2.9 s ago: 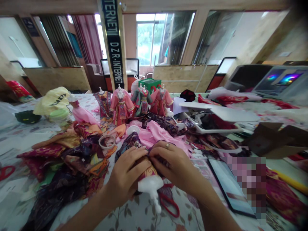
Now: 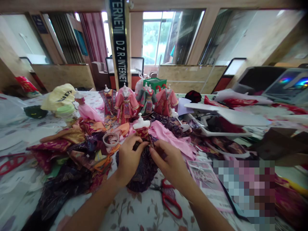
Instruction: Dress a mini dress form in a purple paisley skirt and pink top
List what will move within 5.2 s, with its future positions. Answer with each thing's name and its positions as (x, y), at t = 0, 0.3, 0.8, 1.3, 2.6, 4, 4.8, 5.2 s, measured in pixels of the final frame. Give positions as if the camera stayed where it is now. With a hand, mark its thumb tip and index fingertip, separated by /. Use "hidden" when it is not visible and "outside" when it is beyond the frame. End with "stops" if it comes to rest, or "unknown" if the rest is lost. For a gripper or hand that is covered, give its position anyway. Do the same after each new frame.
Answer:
mini dress form with purple paisley skirt: (142, 155) (142, 156) (144, 157) (144, 157) (144, 157) (147, 154) (149, 150) (152, 142)
left hand: (146, 142)/(144, 144) (145, 141)/(147, 140) (144, 146)/(149, 141) (142, 147)/(149, 140) (142, 146)/(150, 140) (144, 148)/(150, 140) (139, 137)/(139, 134) (134, 137)/(125, 135)
right hand: (152, 148)/(153, 153) (152, 150)/(152, 154) (152, 151)/(151, 152) (151, 152)/(149, 153) (150, 154)/(147, 156) (158, 145)/(151, 142) (146, 137)/(145, 129) (161, 126)/(161, 123)

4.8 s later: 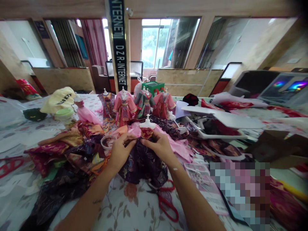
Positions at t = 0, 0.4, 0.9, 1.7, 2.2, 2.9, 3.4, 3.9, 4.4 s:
mini dress form with purple paisley skirt: (145, 153) (148, 145) (145, 146) (141, 153) (140, 153) (139, 154) (140, 153) (142, 152) (144, 150)
left hand: (136, 140)/(136, 137) (131, 140)/(122, 138) (132, 140)/(131, 138) (140, 141)/(138, 137) (139, 140)/(139, 138) (137, 139)/(134, 138) (142, 142)/(139, 137) (144, 146)/(138, 135) (143, 145)/(139, 135)
right hand: (142, 140)/(141, 132) (157, 129)/(158, 126) (154, 131)/(155, 126) (145, 137)/(149, 130) (142, 139)/(147, 131) (138, 139)/(141, 132) (145, 135)/(147, 133) (149, 133)/(150, 131) (151, 132)/(153, 129)

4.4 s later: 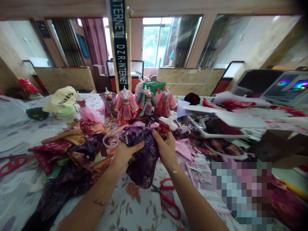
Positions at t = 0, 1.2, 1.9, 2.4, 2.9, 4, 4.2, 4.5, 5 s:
mini dress form with purple paisley skirt: (146, 148) (152, 143) (155, 141) (152, 143) (160, 136) (147, 146) (145, 150) (144, 158) (139, 159)
left hand: (145, 143)/(141, 134) (142, 149)/(143, 143) (149, 152)/(149, 141) (147, 147)/(145, 137) (142, 140)/(140, 137) (123, 128)/(126, 132) (125, 130)/(123, 130) (136, 138)/(137, 129) (133, 161)/(138, 152)
right hand: (153, 131)/(155, 128) (167, 125)/(167, 124) (171, 124)/(171, 122) (166, 126)/(166, 123) (180, 123)/(180, 122) (157, 128)/(157, 124) (149, 133)/(150, 126) (144, 141)/(140, 134) (140, 159)/(138, 141)

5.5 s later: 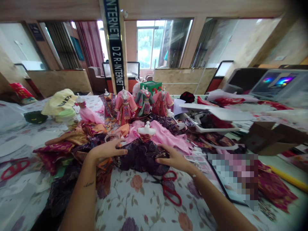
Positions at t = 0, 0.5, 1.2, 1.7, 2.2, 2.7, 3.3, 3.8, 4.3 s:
mini dress form with purple paisley skirt: (143, 153) (143, 154) (146, 154) (145, 149) (144, 147) (141, 145) (142, 147) (147, 138) (143, 140)
left hand: (124, 152)/(127, 141) (127, 141)/(128, 138) (144, 142)/(143, 125) (140, 122)/(143, 119) (139, 124)/(142, 120) (135, 125)/(135, 116) (136, 126)/(139, 122) (142, 136)/(146, 129) (153, 142)/(155, 131)
right hand: (158, 160)/(154, 147) (157, 158)/(157, 143) (153, 150)/(155, 127) (144, 125)/(140, 120) (144, 128)/(140, 120) (139, 137)/(142, 112) (144, 136)/(137, 117) (144, 119)/(147, 111) (152, 123)/(156, 117)

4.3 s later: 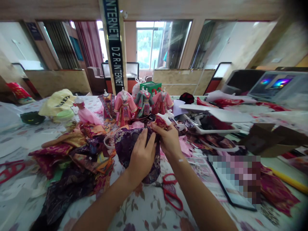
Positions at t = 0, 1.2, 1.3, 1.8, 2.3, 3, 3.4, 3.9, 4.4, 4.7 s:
mini dress form with purple paisley skirt: (143, 142) (142, 151) (147, 157) (141, 146) (109, 145) (138, 141) (135, 141) stops
left hand: (154, 145)/(155, 133) (142, 136)/(142, 129) (142, 137)/(143, 131) (141, 142)/(138, 125) (115, 129)/(110, 123) (145, 137)/(144, 128) (140, 138)/(138, 130) (137, 140)/(136, 130) (136, 138)/(136, 130) (133, 144)/(124, 123)
right hand: (152, 125)/(157, 119) (143, 134)/(142, 123) (142, 135)/(140, 123) (137, 134)/(137, 123) (148, 145)/(145, 140) (160, 146)/(154, 137) (161, 142)/(155, 138) (157, 138)/(154, 134) (161, 135)/(158, 135) (159, 137)/(156, 136)

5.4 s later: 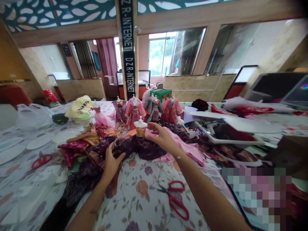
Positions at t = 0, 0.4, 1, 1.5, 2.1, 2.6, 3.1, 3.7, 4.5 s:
mini dress form with purple paisley skirt: (140, 142) (139, 142) (147, 140) (141, 149) (141, 149) (141, 148) (142, 150) stops
left hand: (124, 152)/(115, 143) (127, 163)/(120, 157) (135, 158)/(135, 153) (125, 162)/(128, 157) (129, 167)/(127, 164) (137, 170)/(131, 164) (127, 173)/(123, 165) (127, 150)/(121, 141) (139, 142)/(136, 129)
right hand: (146, 135)/(147, 125) (138, 131)/(140, 123) (145, 125)/(146, 117) (139, 132)/(140, 124) (140, 133)/(142, 126) (139, 133)/(142, 125) (140, 137)/(142, 125) (151, 131)/(155, 121) (168, 145)/(165, 138)

